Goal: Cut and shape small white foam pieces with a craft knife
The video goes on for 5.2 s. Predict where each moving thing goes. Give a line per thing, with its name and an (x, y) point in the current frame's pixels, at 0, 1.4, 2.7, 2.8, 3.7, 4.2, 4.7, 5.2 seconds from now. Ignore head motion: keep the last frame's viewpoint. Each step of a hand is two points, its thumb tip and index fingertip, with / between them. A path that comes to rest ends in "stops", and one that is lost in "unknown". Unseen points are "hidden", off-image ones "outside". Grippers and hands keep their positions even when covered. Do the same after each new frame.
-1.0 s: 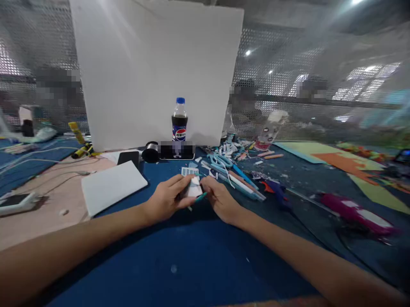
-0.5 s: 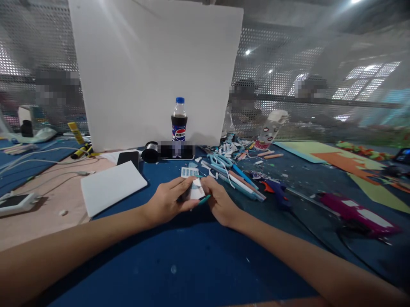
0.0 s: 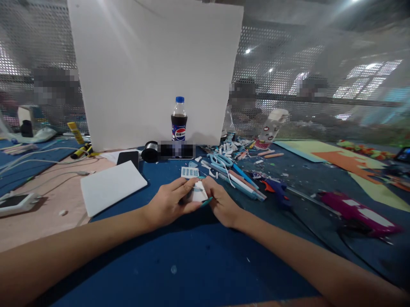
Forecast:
small white foam piece: (198, 192) (195, 189) (203, 200) (203, 201) (189, 184) (190, 185) (184, 180) (179, 177)
green craft knife: hidden hidden hidden hidden (206, 182) (207, 183) (200, 218) (197, 193)
white foam offcut: hidden hidden hidden (194, 229) (194, 229) (194, 229) (195, 230) (202, 216)
left hand: (199, 201)/(199, 183) (195, 198)/(199, 177) (201, 211)/(205, 184) (201, 210)/(204, 183) (191, 187)/(196, 176) (192, 191)/(196, 178) (185, 182)/(187, 170) (182, 179)/(183, 168)
right hand: (202, 190)/(211, 199) (204, 182)/(209, 194) (201, 186)/(204, 197) (203, 185)/(205, 195) (199, 187)/(196, 185) (202, 186)/(204, 189) (193, 221)/(208, 213) (197, 196)/(205, 196)

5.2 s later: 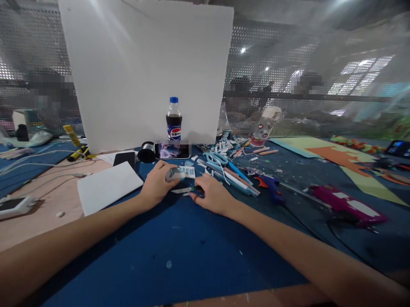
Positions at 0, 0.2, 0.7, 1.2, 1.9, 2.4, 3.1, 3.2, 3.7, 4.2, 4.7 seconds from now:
small white foam piece: (174, 176) (174, 176) (184, 182) (186, 183) stops
green craft knife: (192, 190) (200, 180) (205, 176) (204, 179) (203, 180) (201, 181) (203, 182) (202, 183) (202, 184) (205, 181) (205, 182)
white foam offcut: (196, 211) (198, 206) (203, 195) stops
left hand: (178, 178)/(178, 167) (178, 178)/(179, 167) (184, 184)/(183, 162) (185, 187)/(186, 170) (185, 189)/(186, 171) (185, 189)/(187, 169) (186, 188)/(188, 171) stops
right hand: (192, 193)/(199, 193) (199, 182)/(206, 185) (195, 178)/(193, 182) (193, 183)/(195, 190) (193, 183)/(194, 189) (195, 185)/(199, 191) (196, 187)/(196, 191) (197, 188)/(197, 192) (198, 190)/(197, 192) (196, 187)/(197, 192) (196, 186)/(196, 191)

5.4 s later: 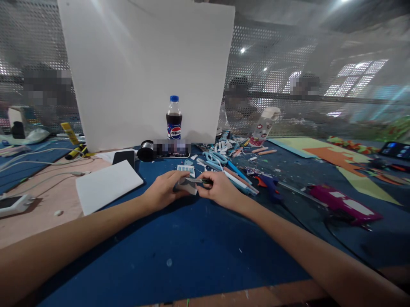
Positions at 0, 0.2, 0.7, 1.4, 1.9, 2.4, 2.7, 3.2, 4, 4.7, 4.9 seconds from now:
small white foam piece: (188, 187) (187, 184) (188, 183) (190, 178) (191, 179) (190, 182) (188, 181) (181, 184) stops
green craft knife: (202, 181) (208, 173) (208, 173) (207, 173) (206, 173) (206, 173) (206, 173) (209, 173) (216, 198) stops
left hand: (187, 192)/(191, 174) (186, 189)/(188, 170) (186, 188)/(188, 171) (186, 185)/(187, 167) (185, 184)/(193, 169) (184, 192)/(194, 165) (184, 187)/(190, 165) (184, 194)/(187, 173) (184, 196)/(190, 175) stops
right hand: (197, 188)/(197, 188) (200, 177)/(199, 181) (197, 181)/(193, 186) (198, 181)/(200, 185) (199, 182)/(201, 186) (197, 184)/(198, 187) (197, 182)/(199, 184) (202, 172)/(205, 181) (195, 188)/(205, 203) (197, 187)/(210, 203) (194, 187)/(206, 203)

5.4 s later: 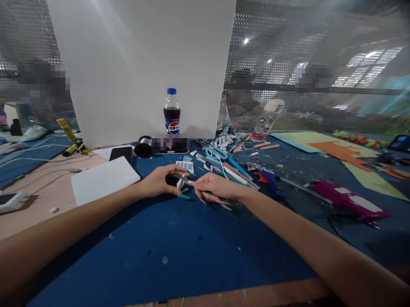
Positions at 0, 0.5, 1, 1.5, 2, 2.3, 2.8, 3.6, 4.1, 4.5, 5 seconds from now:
small white foam piece: (181, 182) (181, 182) (181, 182) (182, 182) (182, 182) (182, 182) (179, 178) (162, 160) (180, 172) (185, 174) (186, 178)
green craft knife: (214, 195) (213, 198) (213, 200) (212, 201) (213, 203) (215, 202) (213, 184) (214, 191) (209, 190) (212, 186) (212, 184)
left hand: (182, 196)/(189, 172) (182, 196)/(188, 172) (182, 195)/(188, 172) (183, 194)/(188, 172) (183, 195)/(189, 173) (183, 194)/(189, 172) (182, 187)/(186, 168) (169, 163)/(163, 149) (180, 184)/(187, 162) (183, 187)/(189, 156) (181, 181)/(182, 170)
right hand: (190, 184)/(203, 200) (188, 185)/(200, 201) (186, 186)/(197, 203) (184, 189)/(196, 205) (182, 191)/(197, 207) (186, 188)/(198, 205) (196, 176)/(209, 190) (196, 167)/(191, 170) (191, 177)/(191, 175) (191, 181)/(203, 180) (193, 179)/(209, 178)

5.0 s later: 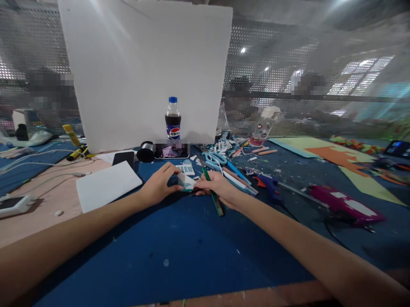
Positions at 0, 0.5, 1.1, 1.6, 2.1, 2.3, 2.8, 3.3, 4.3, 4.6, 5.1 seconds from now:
small white foam piece: (186, 182) (186, 183) (179, 177) (182, 182) (182, 184) (182, 184) (181, 185) stops
green craft knife: (211, 188) (210, 187) (207, 171) (200, 178) (192, 186) stops
left hand: (182, 185)/(182, 175) (181, 189)/(189, 176) (181, 182)/(188, 168) (187, 195)/(187, 173) (188, 195)/(181, 179) (188, 195)/(181, 179) (187, 196)/(181, 179) (187, 196)/(182, 180) (186, 196)/(182, 182) (185, 198)/(182, 182) (186, 200)/(184, 179)
right hand: (193, 183)/(208, 182) (192, 183)/(206, 180) (201, 171)/(211, 179) (198, 178)/(205, 186) (193, 187)/(196, 190) (193, 187)/(196, 190) (194, 187)/(197, 191) (193, 188)/(198, 193) stops

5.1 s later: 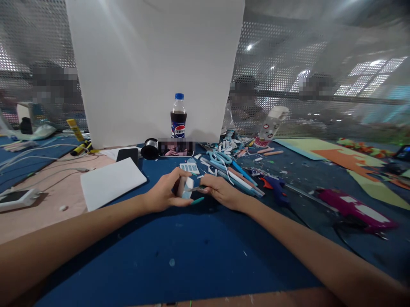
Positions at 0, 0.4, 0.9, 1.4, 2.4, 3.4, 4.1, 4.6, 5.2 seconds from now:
left hand: (192, 200)/(190, 178) (192, 196)/(197, 174) (193, 197)/(199, 175) (194, 198)/(201, 179) (192, 196)/(198, 179) (193, 199)/(201, 179) (193, 199)/(200, 180) (192, 196)/(198, 179) (193, 200)/(203, 179)
right hand: (204, 188)/(206, 194) (204, 186)/(203, 192) (201, 187)/(200, 192) (201, 189)/(198, 193) (201, 187)/(199, 192) (199, 187)/(201, 191) (200, 187)/(201, 191) (202, 184)/(203, 189) (201, 186)/(198, 189)

